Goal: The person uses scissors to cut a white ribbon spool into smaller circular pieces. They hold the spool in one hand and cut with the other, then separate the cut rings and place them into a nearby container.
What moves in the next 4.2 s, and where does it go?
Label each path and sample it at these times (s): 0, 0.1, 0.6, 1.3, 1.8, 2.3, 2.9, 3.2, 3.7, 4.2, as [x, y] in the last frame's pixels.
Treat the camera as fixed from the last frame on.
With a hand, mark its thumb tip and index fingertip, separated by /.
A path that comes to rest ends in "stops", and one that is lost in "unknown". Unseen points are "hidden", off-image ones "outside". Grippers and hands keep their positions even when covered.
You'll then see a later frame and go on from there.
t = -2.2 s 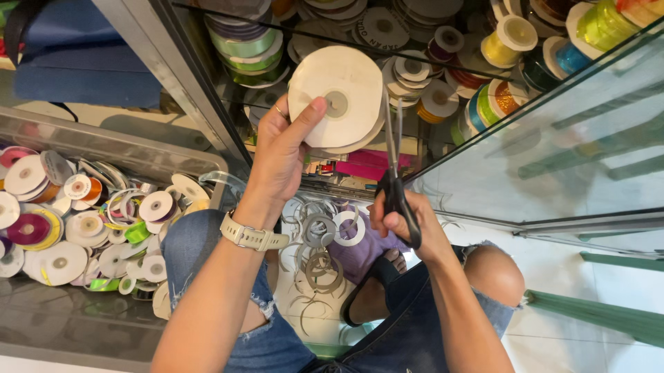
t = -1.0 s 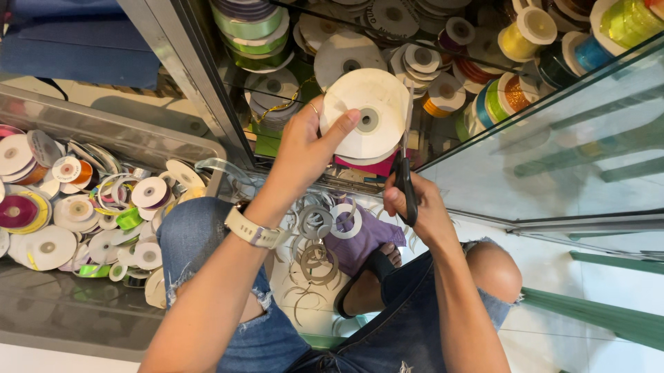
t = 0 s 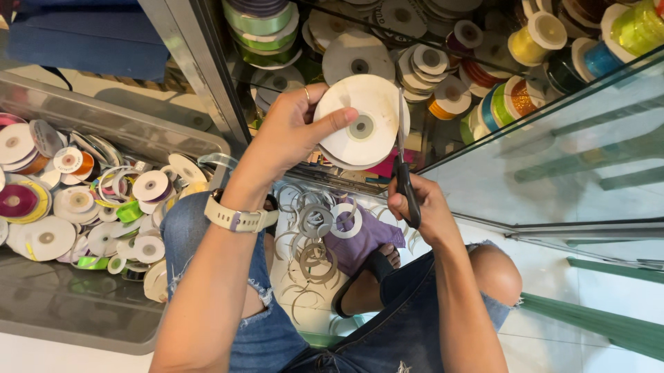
white ribbon spool: [361, 122] [358, 122] [359, 107] [389, 108] [383, 104] [368, 96] [360, 99] [360, 99] [346, 130] [343, 139]
black-handled scissors: [403, 166] [401, 167] [403, 166] [418, 158] [415, 156] [408, 161] [400, 166] [400, 165] [393, 174] [389, 175]
left hand: [363, 117]/[353, 114] [357, 113]/[347, 110] [346, 91]/[317, 46] [379, 120]/[373, 119] [368, 115]/[363, 113] [350, 92]/[342, 89] [343, 92]/[342, 65] [343, 90]/[344, 64] [366, 113]/[354, 93] [360, 126]/[357, 106]
right hand: [383, 194]/[387, 201] [384, 197]/[388, 203] [389, 198]/[395, 203] [394, 182]/[386, 182] [395, 183]/[394, 190] [389, 189]/[393, 197] [386, 197]/[385, 203] [393, 194]/[387, 210] [381, 209]/[385, 213] [378, 213]/[384, 215]

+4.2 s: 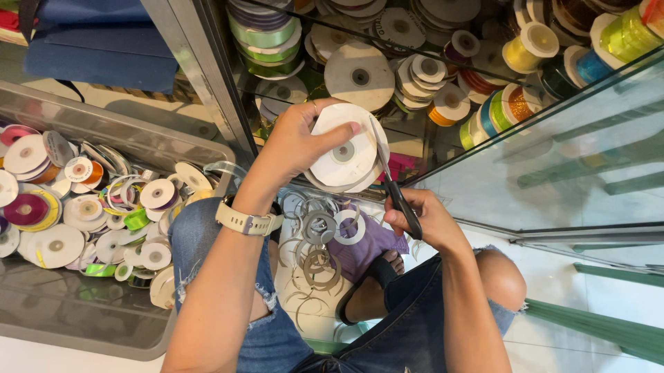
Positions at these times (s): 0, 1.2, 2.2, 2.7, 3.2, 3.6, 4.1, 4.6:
white ribbon spool: [344, 147] [337, 148] [336, 160] [332, 165] [334, 181] [335, 184] [346, 145] [343, 161]
black-handled scissors: [390, 181] [394, 190] [390, 190] [391, 193] [387, 197] [393, 195] [394, 180] [395, 189]
left hand: [361, 134]/[358, 115] [355, 137]/[348, 121] [355, 150]/[350, 137] [352, 158]/[346, 148] [358, 177]/[355, 164] [359, 179]/[359, 161] [357, 150]/[360, 112] [361, 166]/[368, 134]
right hand: [380, 218]/[387, 221] [380, 229]/[389, 215] [381, 228]/[391, 223] [382, 233]/[393, 225] [379, 238]/[389, 223] [387, 237]/[398, 227] [381, 215]/[389, 214] [385, 230]/[394, 218]

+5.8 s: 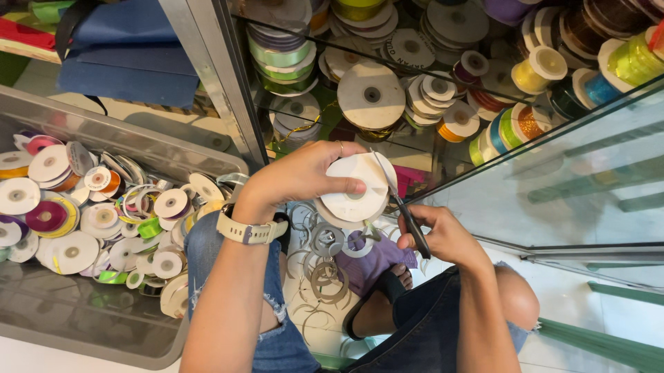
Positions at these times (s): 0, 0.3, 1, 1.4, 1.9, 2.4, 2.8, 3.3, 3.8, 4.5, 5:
white ribbon spool: [355, 189] [350, 194] [349, 200] [348, 203] [341, 210] [342, 204] [374, 171] [360, 151] [365, 154] [367, 151] [362, 156]
black-handled scissors: [402, 206] [401, 206] [398, 210] [398, 210] [402, 219] [415, 213] [424, 187] [415, 192] [414, 196] [411, 199] [410, 201]
left hand: [368, 191]/[375, 164] [362, 197]/[369, 170] [362, 206]/[368, 180] [362, 212]/[368, 185] [353, 222]/[367, 191] [356, 209]/[370, 179] [386, 178]/[390, 126] [368, 161]/[367, 127] [373, 157]/[366, 128] [374, 150]/[363, 126] [369, 157]/[361, 131]
right hand: [393, 248]/[404, 234] [397, 250]/[408, 237] [387, 254]/[401, 232] [392, 251]/[404, 236] [401, 255]/[414, 243] [406, 249]/[416, 239] [391, 211]/[407, 193] [395, 231]/[406, 206] [396, 226]/[400, 215] [391, 229]/[395, 220] [395, 241]/[401, 226]

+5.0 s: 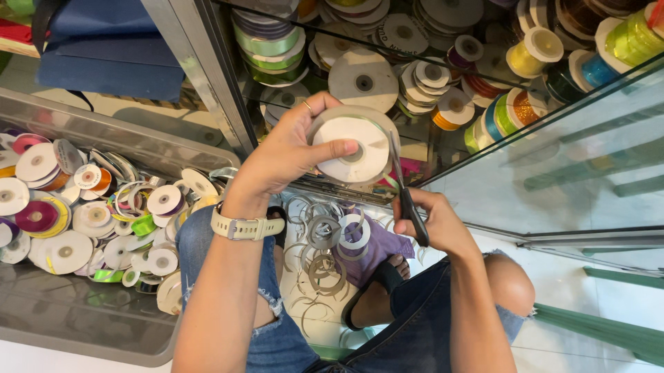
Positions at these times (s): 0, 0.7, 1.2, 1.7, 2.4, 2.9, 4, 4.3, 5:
white ribbon spool: [352, 146] [357, 161] [355, 170] [358, 186] [355, 195] [365, 176] [370, 179] [365, 182] [364, 176]
black-handled scissors: [404, 192] [406, 193] [411, 200] [406, 206] [413, 212] [421, 202] [420, 202] [421, 205] [421, 208]
left hand: [359, 147]/[351, 120] [367, 161]/[362, 134] [369, 176]/[373, 149] [370, 194]/[379, 171] [363, 207]/[370, 183] [375, 189]/[380, 158] [374, 192]/[378, 165] [366, 191]/[370, 167] [371, 182]/[375, 159]
right hand: [389, 233]/[395, 217] [394, 230]/[402, 220] [403, 240]/[418, 233] [402, 250]/[405, 230] [408, 253]/[416, 236] [411, 238]/[420, 229] [412, 243]/[418, 228] [414, 246]/[425, 235] [418, 255]/[419, 235]

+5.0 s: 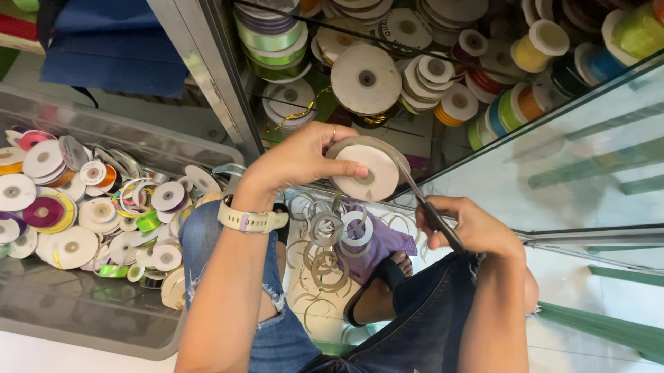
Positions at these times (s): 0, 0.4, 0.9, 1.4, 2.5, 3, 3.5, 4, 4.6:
left hand: [373, 176]/[376, 153] [375, 181]/[380, 155] [373, 180]/[377, 158] [366, 182]/[371, 161] [370, 191]/[379, 161] [363, 192]/[372, 165] [377, 169]/[381, 128] [372, 171]/[386, 155] [368, 169]/[373, 149]
right hand: [420, 250]/[420, 230] [415, 249]/[412, 224] [407, 240]/[415, 224] [410, 239]/[422, 229] [410, 245]/[414, 224] [410, 243]/[417, 228] [410, 230]/[419, 220] [410, 242]/[412, 222] [410, 236]/[419, 222]

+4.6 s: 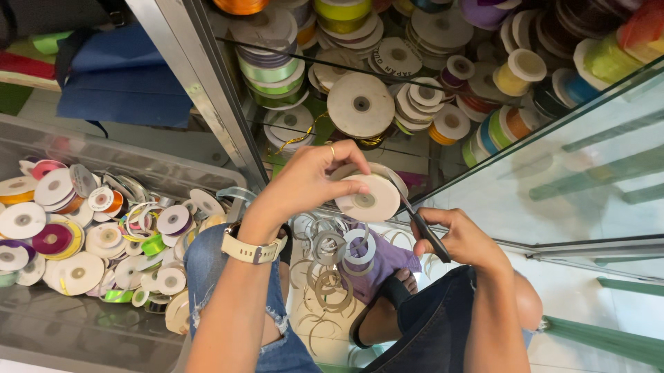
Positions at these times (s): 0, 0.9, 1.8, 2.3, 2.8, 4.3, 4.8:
white ribbon spool: [368, 194] [361, 191] [383, 184] [380, 190] [373, 188] [382, 155] [385, 169]
black-handled scissors: [415, 217] [416, 219] [423, 205] [420, 211] [418, 210] [426, 196] [423, 194]
left hand: [366, 192]/[370, 173] [367, 185]/[362, 161] [377, 189]/[373, 171] [374, 195]/[371, 181] [367, 187]/[364, 173] [374, 160]/[378, 151] [381, 171]/[383, 164]
right hand: [410, 256]/[419, 240] [410, 256]/[420, 245] [413, 253]/[412, 231] [418, 262]/[414, 233] [416, 256]/[420, 238] [412, 231]/[418, 219] [410, 234]/[405, 212]

